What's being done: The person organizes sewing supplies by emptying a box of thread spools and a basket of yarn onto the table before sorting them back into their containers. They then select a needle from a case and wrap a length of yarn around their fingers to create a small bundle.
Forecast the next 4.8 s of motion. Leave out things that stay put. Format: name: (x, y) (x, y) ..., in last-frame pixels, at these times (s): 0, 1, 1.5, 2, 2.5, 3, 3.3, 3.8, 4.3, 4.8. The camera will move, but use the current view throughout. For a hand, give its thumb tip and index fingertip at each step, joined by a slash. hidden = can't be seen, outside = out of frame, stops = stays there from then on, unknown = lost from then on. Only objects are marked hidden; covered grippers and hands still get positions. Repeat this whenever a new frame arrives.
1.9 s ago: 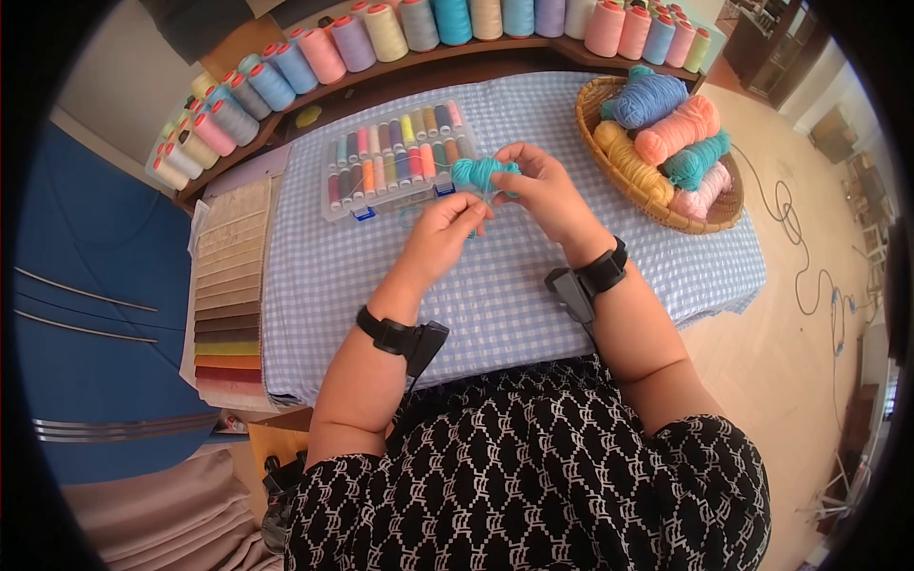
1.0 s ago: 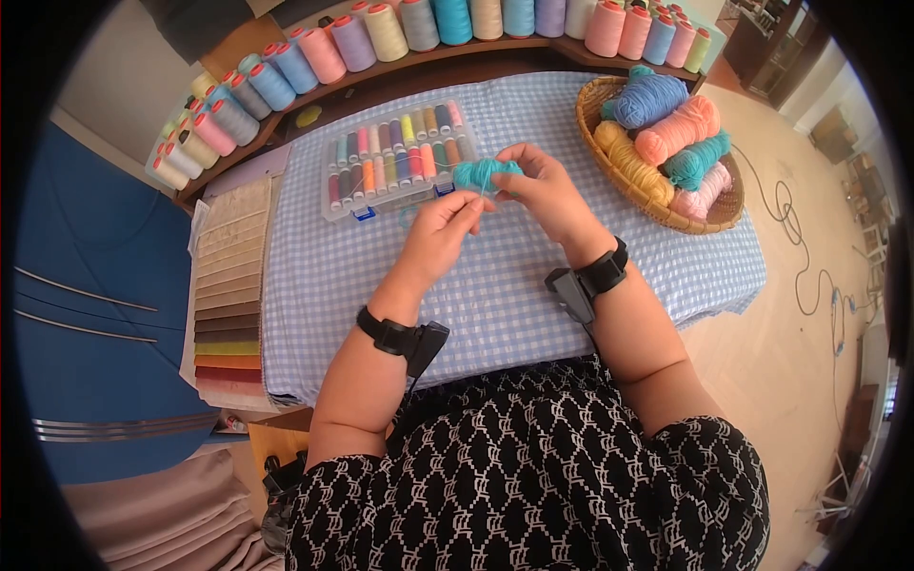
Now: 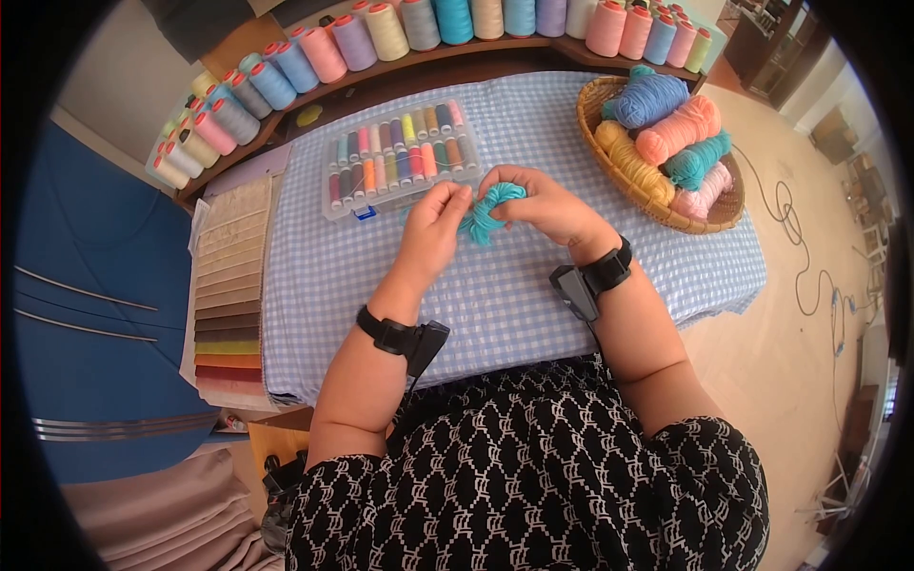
small turquoise yarn bundle: (490, 210) (509, 157) (489, 207) (507, 154) (499, 210) (484, 175) (486, 192) (495, 197) (493, 199) (484, 183)
left hand: (465, 189)/(472, 205) (481, 199)/(486, 218) (456, 185)/(466, 200) (499, 227)/(499, 241) (468, 193)/(476, 205) (488, 207)/(496, 219) (481, 206)/(486, 217) (474, 194)/(484, 208) stops
right hand: (492, 212)/(478, 199) (529, 150)/(508, 142) (492, 203)/(483, 194) (519, 148)/(502, 140) (502, 191)/(484, 194) (498, 173)/(493, 164) (503, 181)/(487, 174) (488, 201)/(486, 188) (507, 184)/(492, 178) (495, 184)/(483, 169)

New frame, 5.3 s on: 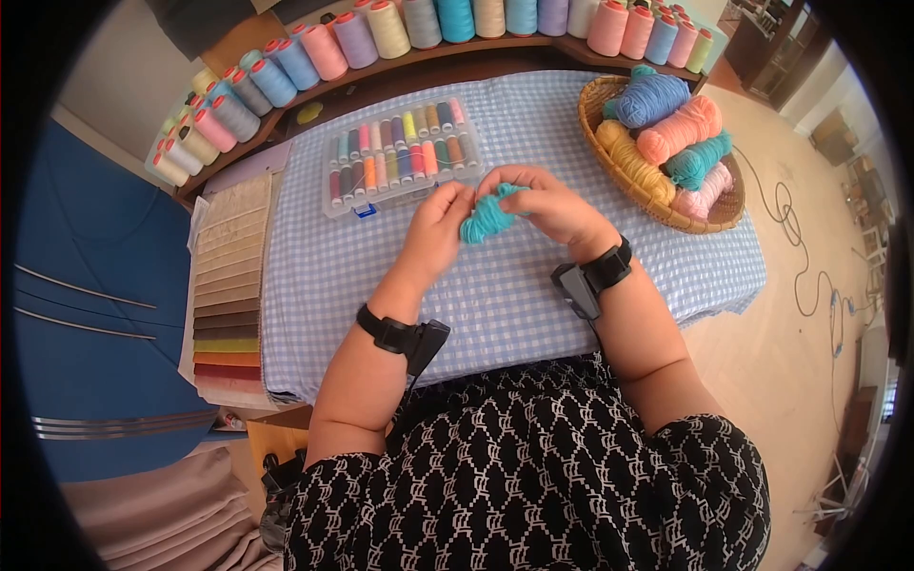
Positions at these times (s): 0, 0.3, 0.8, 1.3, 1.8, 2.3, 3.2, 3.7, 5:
small turquoise yarn bundle: (491, 214) (494, 186) (495, 211) (491, 179) (497, 191) (494, 212) (492, 218) (491, 198) (480, 183)
left hand: (470, 190)/(479, 205) (478, 196)/(484, 213) (470, 191)/(477, 209) (482, 198)/(487, 216) (477, 195)/(482, 215) (465, 190)/(474, 205) (474, 194)/(484, 202) (453, 181)/(461, 181) (465, 189)/(462, 169)
right hand: (500, 203)/(480, 197) (494, 189)/(487, 171) (502, 201)/(486, 193) (506, 174)/(493, 162) (491, 198)/(489, 182) (498, 201)/(487, 194) (497, 213)/(481, 202) (496, 199)/(490, 187) (490, 196)/(482, 166)

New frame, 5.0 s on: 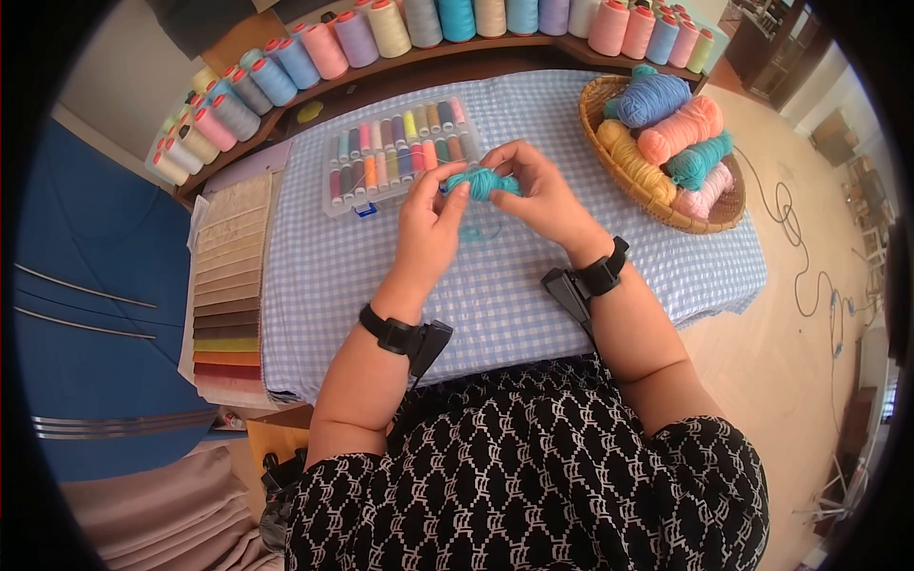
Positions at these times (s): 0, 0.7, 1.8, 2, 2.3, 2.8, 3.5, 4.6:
small turquoise yarn bundle: (481, 183) (492, 171) (494, 209) (495, 206) (497, 175) (499, 200) (494, 179) (487, 190)
left hand: (466, 188)/(462, 168) (481, 197)/(486, 205) (472, 191)/(480, 204) (466, 185)/(475, 202) (486, 200)/(491, 213) (470, 189)/(479, 203) (482, 196)/(489, 201) (493, 201)/(490, 195)
right hand: (490, 195)/(483, 165) (509, 171)/(495, 156) (497, 198)/(480, 191) (490, 208)/(482, 195) (496, 177)/(497, 165) (499, 188)/(487, 184) (495, 182)/(481, 166) (501, 168)/(485, 184)

